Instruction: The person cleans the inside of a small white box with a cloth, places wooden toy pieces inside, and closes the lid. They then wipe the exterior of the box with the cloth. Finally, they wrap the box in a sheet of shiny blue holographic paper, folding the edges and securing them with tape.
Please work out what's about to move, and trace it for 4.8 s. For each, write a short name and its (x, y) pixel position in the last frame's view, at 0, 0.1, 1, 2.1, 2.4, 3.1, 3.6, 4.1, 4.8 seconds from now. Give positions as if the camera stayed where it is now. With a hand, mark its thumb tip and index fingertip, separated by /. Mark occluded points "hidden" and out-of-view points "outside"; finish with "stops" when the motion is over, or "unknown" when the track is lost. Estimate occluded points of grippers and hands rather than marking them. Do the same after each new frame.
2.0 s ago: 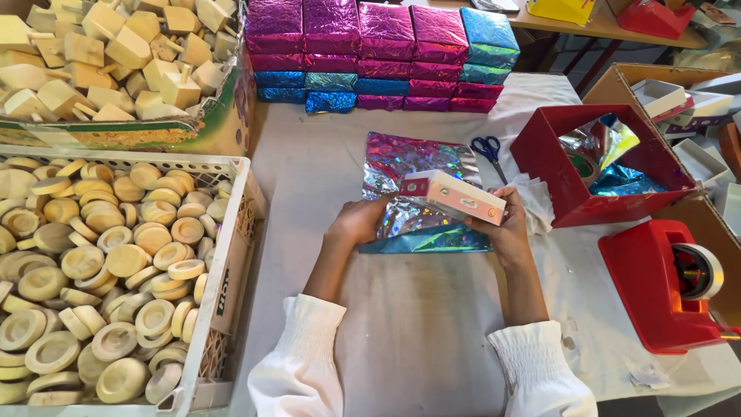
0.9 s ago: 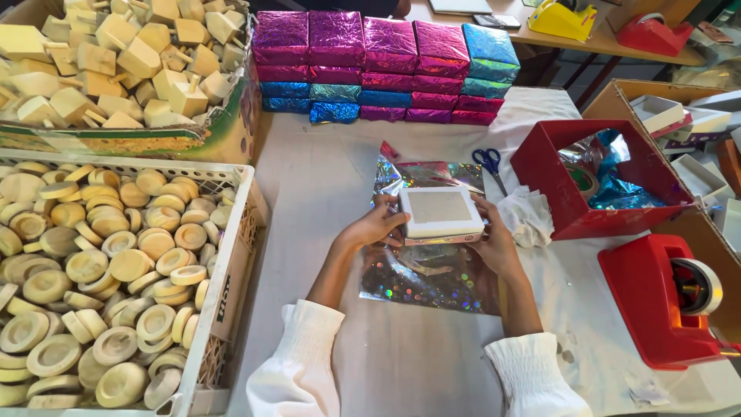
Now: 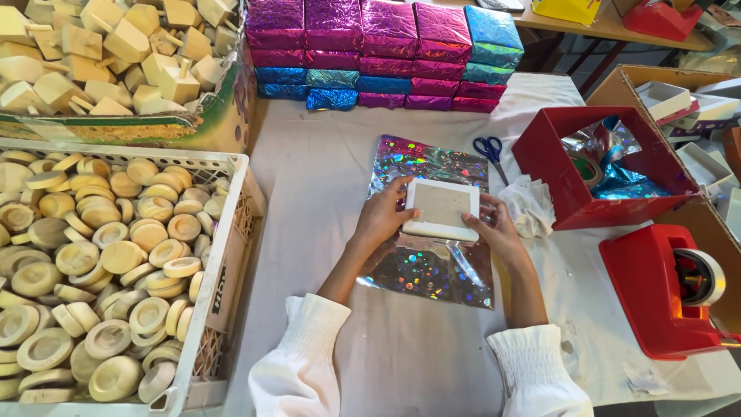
small white box: (441, 210) (444, 211) (540, 162) (436, 202) (453, 189) (438, 204) (434, 212) (433, 221) (425, 223)
blue and silver holographic wrapping paper: (428, 226) (428, 226) (452, 230) (408, 204) (414, 186) (426, 217) (430, 229) (431, 233) (426, 238)
left hand: (419, 213)/(409, 177) (417, 212)/(408, 189) (454, 259)/(452, 249) (377, 186)/(352, 144) (424, 190)/(405, 188) (425, 277)/(433, 262) (390, 213)/(388, 187) (384, 199)/(383, 172) (404, 210)/(393, 184)
right hand: (467, 215)/(480, 196) (470, 213)/(484, 194) (568, 194)/(555, 178) (468, 206)/(476, 185) (482, 200)/(493, 188) (470, 207)/(480, 187) (466, 209)/(466, 197) (465, 214)/(463, 203) (456, 219)/(461, 202)

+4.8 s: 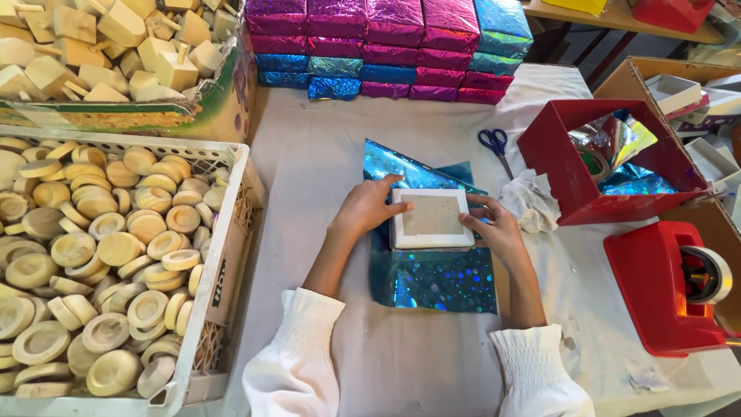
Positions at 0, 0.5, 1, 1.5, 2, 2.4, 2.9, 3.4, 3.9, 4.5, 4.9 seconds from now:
small white box: (432, 219) (427, 220) (428, 217) (441, 219) (430, 216) (436, 213) (435, 198) (444, 197) (436, 199) (435, 203) (431, 204)
blue and silver holographic wrapping paper: (431, 234) (430, 227) (420, 228) (427, 228) (423, 228) (423, 222) (427, 192) (431, 198) (424, 199) (416, 205) (415, 204)
left hand: (409, 205)/(398, 178) (402, 196)/(396, 170) (382, 193)/(384, 187) (440, 238)/(423, 229) (438, 307)/(448, 284) (442, 299)/(451, 293) (452, 220)/(452, 218) (436, 213)/(431, 179) (430, 222)/(420, 182) (429, 221)/(417, 192) (402, 165)/(402, 155)
right hand: (462, 215)/(467, 198) (459, 222)/(471, 195) (461, 219)/(466, 195) (491, 198)/(494, 185) (431, 259)/(440, 196) (440, 247)/(453, 194) (469, 238)/(463, 198) (466, 221)/(469, 206) (459, 219)/(463, 197) (440, 226)/(443, 220) (436, 224)/(441, 222)

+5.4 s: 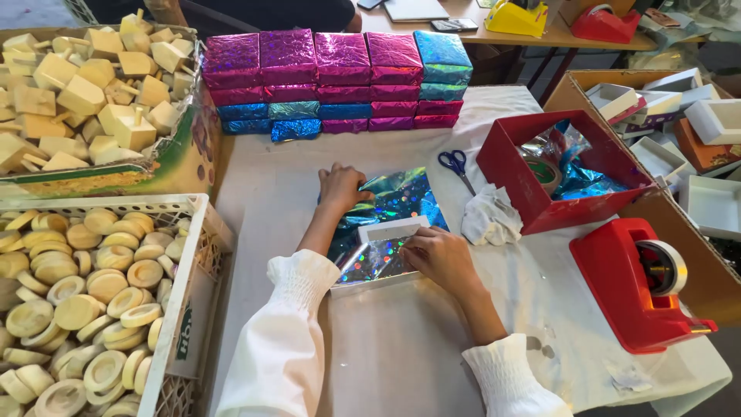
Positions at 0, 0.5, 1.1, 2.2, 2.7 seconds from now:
blue and silver holographic wrapping paper: (384, 228) (390, 247) (390, 250) (387, 233) (378, 239)
left hand: (371, 199)/(363, 189) (392, 243)/(385, 237) (403, 281)/(406, 225) (383, 259)/(382, 246) (399, 272)/(392, 237)
right hand: (402, 251)/(408, 251) (411, 253)/(406, 247) (424, 251)/(415, 222) (406, 262)/(408, 245) (408, 264)/(404, 248)

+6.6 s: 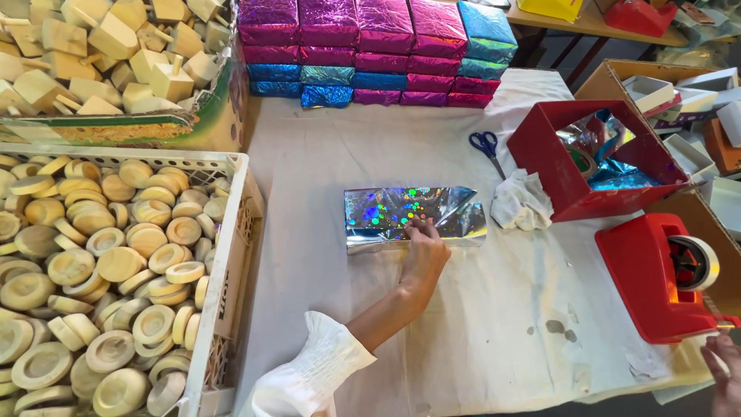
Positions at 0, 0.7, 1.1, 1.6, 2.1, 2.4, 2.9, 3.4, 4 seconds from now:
piece of clear tape: hidden hidden (464, 237) (443, 213) (435, 216) (436, 219) hidden hidden hidden
left hand: (418, 244)/(427, 217) (414, 247)/(422, 220) (423, 246)/(427, 217) (416, 250)/(424, 220) (418, 251)/(421, 224) (418, 254)/(423, 226) (420, 251)/(427, 219) (424, 253)/(426, 224) (425, 227)/(414, 219)
right hand: (720, 341)/(715, 344) (696, 366)/(719, 376) (480, 244)/(490, 234) (442, 213)/(450, 204) (437, 222)/(449, 213) (438, 224)/(449, 222) (470, 248)/(461, 213) (458, 253)/(440, 221) (504, 198)/(502, 202)

